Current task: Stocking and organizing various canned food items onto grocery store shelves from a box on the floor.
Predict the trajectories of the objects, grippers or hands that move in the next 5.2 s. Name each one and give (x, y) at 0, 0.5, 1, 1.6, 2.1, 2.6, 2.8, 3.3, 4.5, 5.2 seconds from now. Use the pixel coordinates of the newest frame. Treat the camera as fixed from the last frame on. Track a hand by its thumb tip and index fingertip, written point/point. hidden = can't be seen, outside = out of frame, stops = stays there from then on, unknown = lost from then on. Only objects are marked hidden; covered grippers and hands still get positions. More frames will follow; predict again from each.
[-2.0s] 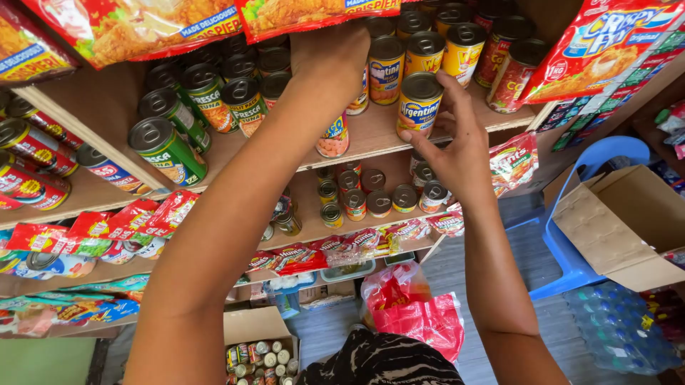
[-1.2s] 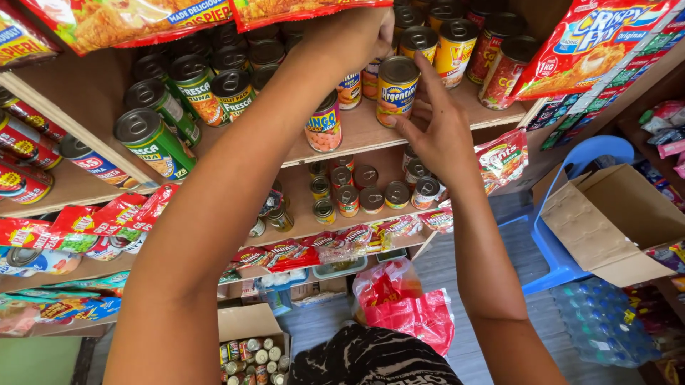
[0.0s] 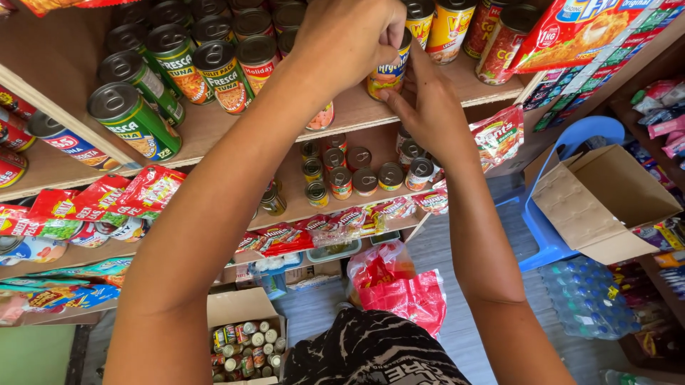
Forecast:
yellow and blue Argentina can: (389, 68) (385, 65) (328, 104) hidden hidden hidden hidden hidden hidden hidden
green Young's Town sardine can: hidden hidden hidden (185, 346) (185, 346) (185, 346) (185, 346) hidden (199, 334) hidden
green Young's Town sardine can: hidden hidden hidden (195, 340) (195, 340) (195, 340) (195, 340) (195, 340) (213, 326) outside
left hand: (393, 51)/(388, 39) (391, 50)/(386, 37) (290, 254)/(279, 241) outside outside (217, 384)/(214, 381) (239, 367)/(235, 365) (228, 313)/(213, 314) (227, 326)/(209, 326) outside
right hand: (380, 93)/(407, 32) (377, 90)/(403, 34) (324, 246)/(320, 227) (263, 370)/(261, 368) outside (231, 372)/(232, 370) (246, 356)/(247, 354) (257, 346)/(257, 342) (249, 355)/(251, 352) outside

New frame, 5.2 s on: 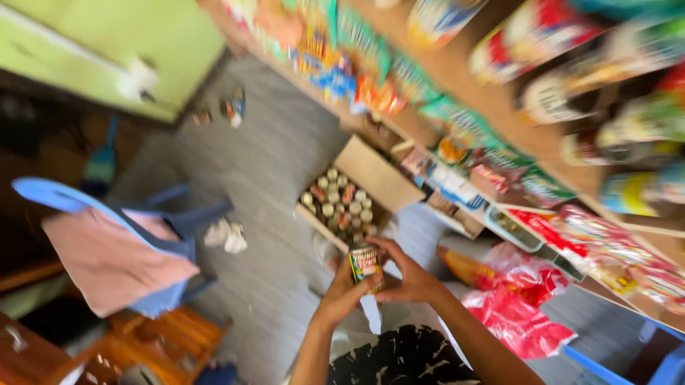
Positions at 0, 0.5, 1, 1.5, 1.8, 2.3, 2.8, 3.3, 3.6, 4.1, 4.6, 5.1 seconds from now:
green Young's Town sardine can: (365, 265) (405, 281) (557, 353) outside outside outside outside outside outside (610, 371) (632, 381) outside
left hand: (377, 274)/(370, 245) (380, 279)/(386, 250) (504, 286)/(452, 155) unknown
right hand: (377, 292)/(369, 232) (389, 319)/(413, 249) (554, 369)/(571, 277) outside outside outside outside outside/(684, 359) outside/(660, 352) (589, 384)/(646, 328) outside/(671, 331) (583, 376)/outside

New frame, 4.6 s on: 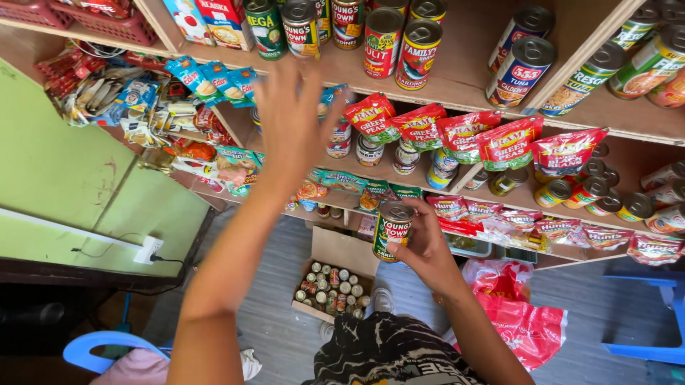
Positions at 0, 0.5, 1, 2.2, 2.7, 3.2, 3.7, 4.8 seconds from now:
green Young's Town sardine can: (393, 230) (367, 201) outside outside hidden hidden hidden hidden
left hand: (343, 96)/(325, 64) (383, 218)/(356, 182) outside outside (297, 32)/(286, 5) unknown
right hand: (388, 246)/(401, 203) (374, 238)/(395, 191) (386, 241)/(392, 211) (378, 250)/(377, 223) (375, 251)/(373, 226) (372, 256)/(370, 233) (362, 275)/(358, 272) (358, 284)/(357, 283)

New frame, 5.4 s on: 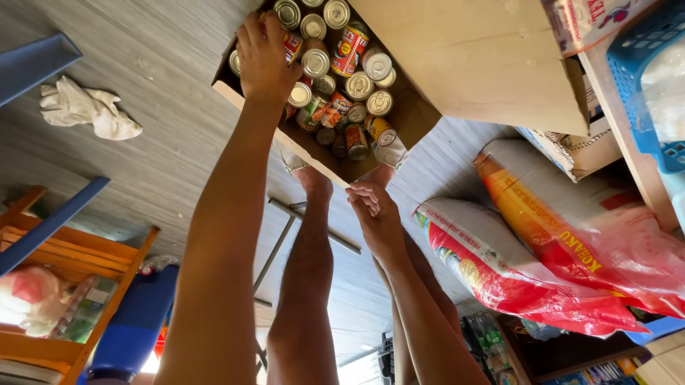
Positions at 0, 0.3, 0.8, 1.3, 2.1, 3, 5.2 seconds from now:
red Family's sardine can: (287, 45) (310, 116) (373, 184) (381, 195) outside hidden hidden
red Family's sardine can: (349, 49) (349, 49) (349, 49) (354, 56) outside hidden hidden
left hand: (297, 66)/(269, 12) (324, 134)/(300, 93) (358, 121)/(345, 101) (341, 74)/(352, 30) outside unknown
right hand: (351, 198)/(350, 188) (346, 196)/(360, 173) (358, 187)/(377, 167) (378, 189)/(384, 169) (407, 380)/(372, 349) unknown

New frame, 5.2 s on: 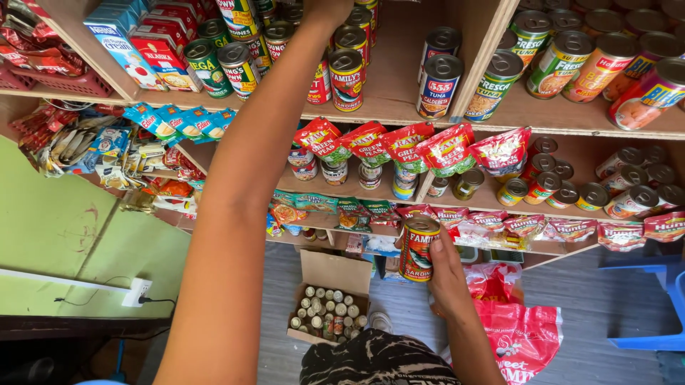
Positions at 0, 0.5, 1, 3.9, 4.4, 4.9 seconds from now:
red Family's sardine can: (418, 248) (416, 254) (411, 253) (358, 27) (364, 27) (365, 32)
right hand: (438, 240)/(428, 221) (434, 244)/(421, 228) (426, 245)/(420, 229) (399, 252)/(395, 244) (396, 252)/(392, 246) (389, 249)/(385, 243)

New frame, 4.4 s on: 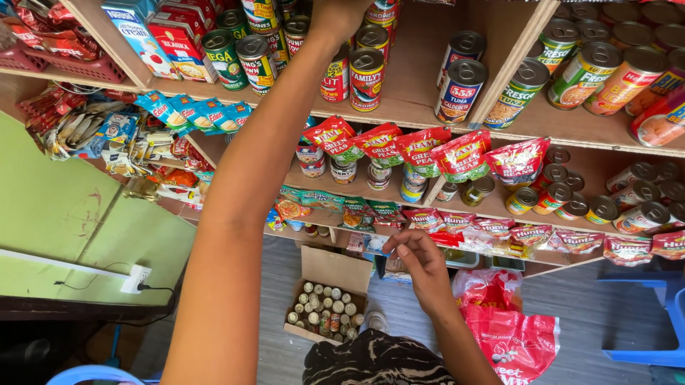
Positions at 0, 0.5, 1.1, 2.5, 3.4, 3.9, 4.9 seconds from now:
red Family's sardine can: hidden hidden hidden hidden (328, 285) (323, 287) (343, 303)
right hand: (400, 248)/(396, 242) (393, 245)/(389, 238) (347, 287)/(346, 298) (408, 326)/(417, 337) (367, 298)/(368, 299) (346, 308)/(346, 310) (339, 310)/(345, 296)

